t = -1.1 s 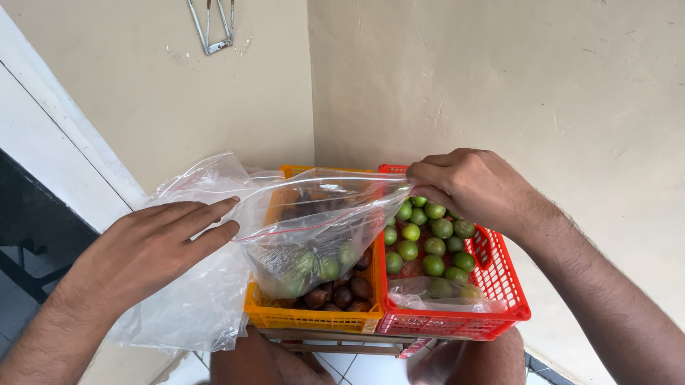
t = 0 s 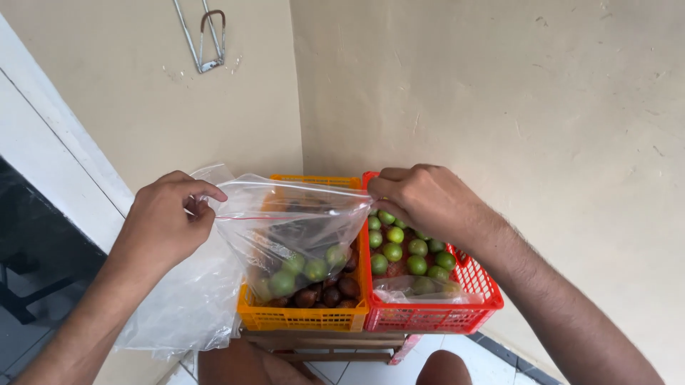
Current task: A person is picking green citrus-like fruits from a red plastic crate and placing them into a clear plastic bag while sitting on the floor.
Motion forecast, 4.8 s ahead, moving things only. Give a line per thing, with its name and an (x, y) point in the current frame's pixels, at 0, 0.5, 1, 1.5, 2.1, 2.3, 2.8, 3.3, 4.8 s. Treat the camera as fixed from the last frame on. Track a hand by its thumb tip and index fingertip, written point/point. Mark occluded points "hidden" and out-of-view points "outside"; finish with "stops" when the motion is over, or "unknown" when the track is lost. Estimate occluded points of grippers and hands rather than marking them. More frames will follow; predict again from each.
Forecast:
clear zip bag holding green limes: (298, 235) (294, 236) (294, 240) (291, 242) (293, 241) (291, 239) (298, 243) (306, 246) (301, 250)
left hand: (200, 209)/(227, 203) (199, 203)/(214, 200) (191, 228)/(182, 239) (197, 229)/(191, 228) (203, 229)/(207, 230) (211, 231)/(193, 193) (225, 239)/(221, 231) (222, 244)/(228, 238) (231, 255)/(224, 239)
right hand: (375, 203)/(387, 199) (379, 196)/(385, 193) (379, 189)/(398, 184) (383, 188)/(399, 186) (381, 184)/(392, 185) (358, 197)/(336, 172) (231, 235)/(236, 230) (249, 226)/(236, 231) (256, 229)/(238, 235)

